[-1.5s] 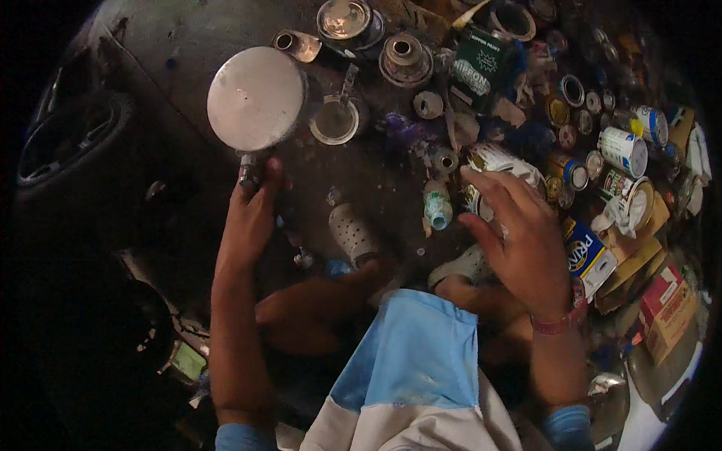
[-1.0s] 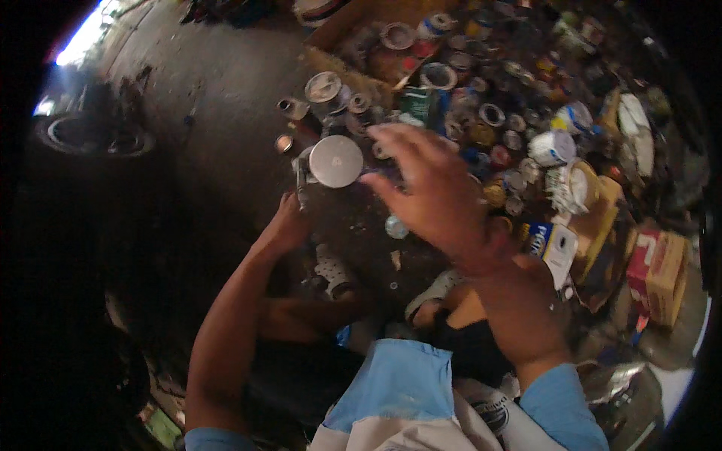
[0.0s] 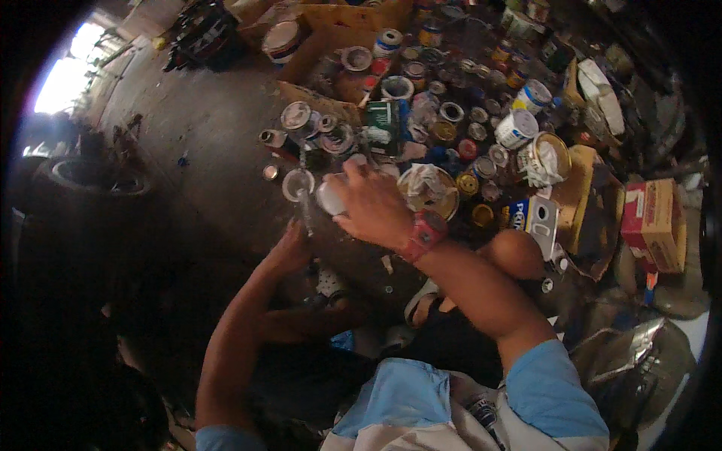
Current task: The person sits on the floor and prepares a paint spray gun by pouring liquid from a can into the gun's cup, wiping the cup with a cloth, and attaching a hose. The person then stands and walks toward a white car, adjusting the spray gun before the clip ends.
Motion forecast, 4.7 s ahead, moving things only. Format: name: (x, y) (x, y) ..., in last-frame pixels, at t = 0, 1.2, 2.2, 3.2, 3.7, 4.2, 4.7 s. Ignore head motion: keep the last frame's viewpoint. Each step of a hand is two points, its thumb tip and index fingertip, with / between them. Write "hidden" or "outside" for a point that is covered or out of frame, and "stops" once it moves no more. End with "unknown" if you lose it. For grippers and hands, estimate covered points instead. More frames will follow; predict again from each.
metal spray gun with cup: (312, 205) (310, 183) (288, 184) (253, 199) (261, 198) (267, 192) (273, 166)
round white cup lid: (334, 196) (321, 176) (447, 209) (438, 210) stops
left hand: (324, 238)/(328, 216) (315, 218)/(310, 198) (285, 229)/(285, 215) (264, 237)/(258, 229) (272, 234)/(259, 226) (278, 230)/(263, 222) (269, 213)/(271, 201)
right hand: (342, 218)/(333, 179) (335, 196)/(314, 160) (433, 208)/(466, 202) (417, 210)/(461, 209) (421, 208)/(461, 213) (421, 207)/(460, 212) (449, 168)/(503, 164)

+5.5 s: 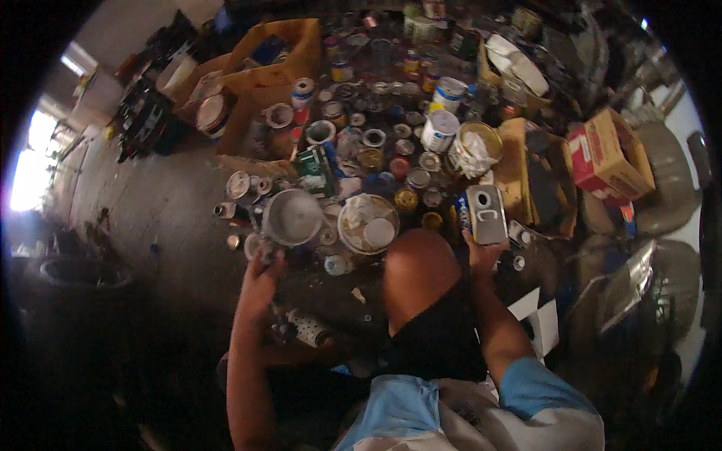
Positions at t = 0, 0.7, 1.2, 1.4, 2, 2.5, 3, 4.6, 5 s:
metal spray gun with cup: (287, 223) (328, 199) (329, 195) (328, 196) (343, 193) (320, 197) (302, 195) (123, 273) (118, 270)
blue rectangular Prime thinner can: (482, 214) (465, 159) (371, 166) (360, 171) (400, 166) (489, 189) (485, 205) hidden hidden
left hand: (280, 256)/(272, 248) (316, 231)/(303, 222) (318, 232)/(306, 226) (319, 230)/(308, 228) (322, 232)/(315, 223) (300, 230)/(293, 222) (289, 229)/(285, 228) (145, 286)/(152, 284) (143, 285)/(152, 284)
right hand: (466, 232)/(501, 231) (480, 172)/(511, 95) (410, 194)/(357, 101) (399, 199)/(336, 111) (412, 167)/(413, 75) (492, 190)/(537, 173) (483, 215)/(520, 210) (420, 229)/(441, 193) (421, 223)/(438, 191)

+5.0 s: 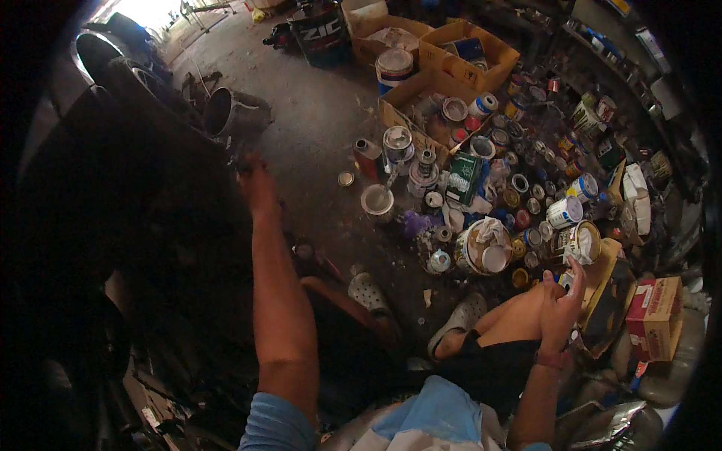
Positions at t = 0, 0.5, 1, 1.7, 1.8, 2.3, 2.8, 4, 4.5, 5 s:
metal spray gun with cup: (235, 122) (240, 118) (240, 118) (255, 118) (256, 118) (280, 114) (290, 114) (274, 132) (332, 125) (437, 111)
left hand: (253, 153)/(258, 160) (255, 148)/(258, 156) (253, 151)/(250, 159) (267, 160)/(248, 160) (267, 159)/(251, 158) (281, 149)/(268, 152) (292, 151)/(271, 153) (276, 159)/(263, 168) (324, 172)/(321, 157) (430, 137)/(414, 126)
right hand: (549, 273)/(571, 258) (551, 274)/(572, 259) (549, 274)/(571, 259) (549, 273)/(571, 259) (549, 274)/(572, 259) (551, 274)/(572, 259) (550, 276)/(572, 262) (545, 273)/(569, 260) (538, 275)/(561, 258) (532, 277)/(555, 255)

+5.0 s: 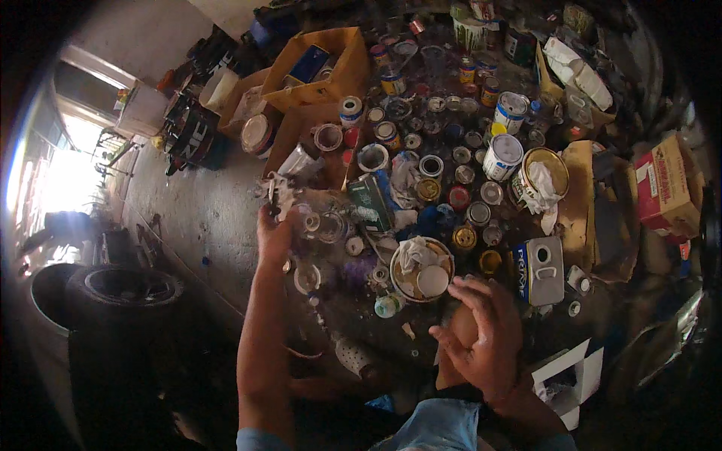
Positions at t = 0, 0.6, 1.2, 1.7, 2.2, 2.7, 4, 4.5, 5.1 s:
metal spray gun with cup: (289, 176) (327, 155) (287, 256) (245, 257) (185, 320) (185, 311) (282, 259) (353, 250) (378, 247)
blue rectangular Prime thinner can: (540, 271) (540, 271) (540, 271) (540, 271) (540, 271) (540, 271) (539, 263) (535, 257) (441, 270)
left hand: (296, 209)/(282, 204) (340, 180)/(315, 162) (280, 284)/(278, 263) (245, 297)/(245, 289) (198, 329)/(204, 322) (195, 324)/(204, 324) (275, 287)/(271, 281) (334, 275)/(322, 263) (361, 271)/(341, 258)
right hand: (434, 331)/(457, 288) (432, 339)/(456, 293) (434, 321)/(452, 289) (448, 310)/(465, 282) (458, 303)/(476, 277) (455, 303)/(472, 276) (523, 283)/(558, 282) (531, 282)/(582, 248) (479, 301)/(457, 215)

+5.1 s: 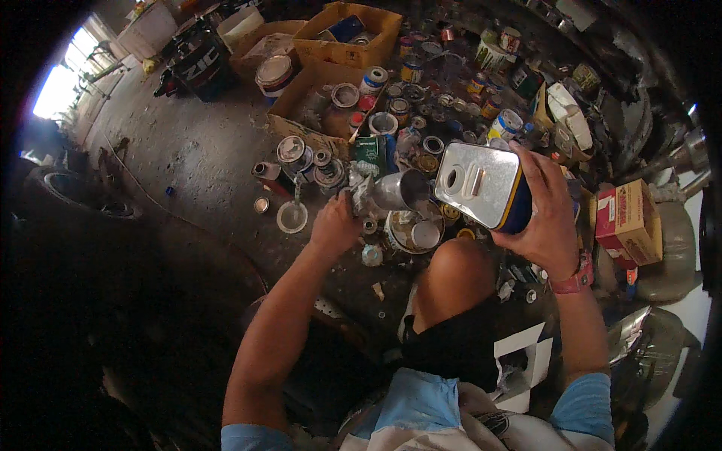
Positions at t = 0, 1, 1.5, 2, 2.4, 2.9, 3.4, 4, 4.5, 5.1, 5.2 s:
metal spray gun with cup: (387, 192) (396, 193) (405, 209) (381, 194) (373, 174) (369, 176) (141, 191) (159, 190) (190, 179) (237, 154) (267, 135)
blue rectangular Prime thinner can: (485, 189) (494, 198) (498, 188) (524, 227) (523, 246) (514, 249) (511, 255) (511, 262) stops
left hand: (367, 209)/(346, 196) (376, 212)/(353, 191) (376, 217)/(366, 203) (355, 206)/(343, 201) (352, 194)/(333, 180) (341, 192)/(327, 184) (158, 209)/(161, 205) (172, 210)/(172, 210) (201, 207)/(202, 209) (248, 194)/(228, 180) (276, 175)/(255, 160)
right hand: (502, 225)/(516, 143) (483, 239)/(476, 151) (508, 210)/(540, 139) (527, 238)/(567, 204) (523, 256)/(563, 242) (509, 258)/(543, 259) (500, 268)/(530, 276) (491, 276)/(529, 278) (497, 274)/(531, 282) (491, 278)/(523, 289) (489, 279)/(522, 288)

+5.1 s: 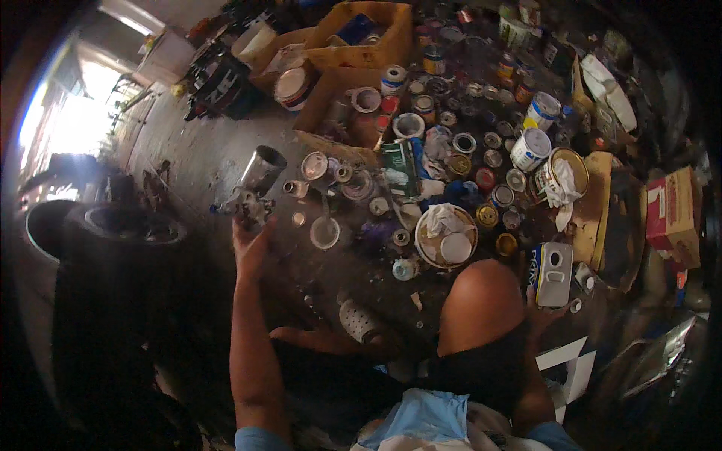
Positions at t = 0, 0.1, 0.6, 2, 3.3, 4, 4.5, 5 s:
metal spray gun with cup: (256, 183) (282, 160) (369, 106) (446, 211) (340, 174) (286, 208) (298, 211) (324, 200)
blue rectangular Prime thinner can: (551, 274) (550, 275) (547, 279) (540, 233) (560, 241) (542, 247) (542, 247) hidden
crumpled white cloth: (564, 184) (564, 184) (564, 184) (564, 184) (564, 184) (561, 178) (557, 165) (480, 174)
left hand: (272, 220)/(253, 207) (296, 199)/(275, 185) (379, 133)/(354, 112) (420, 230)/(407, 202) (329, 210)/(309, 190) (287, 246)/(271, 221) (294, 243)/(278, 224) (301, 232)/(290, 211)
right hand: (533, 287)/(567, 298) (530, 288)/(566, 298) (523, 294)/(559, 303) (530, 266)/(525, 188) (551, 252)/(582, 259) (567, 184)/(577, 182) (557, 177)/(561, 170) (500, 166)/(496, 155)

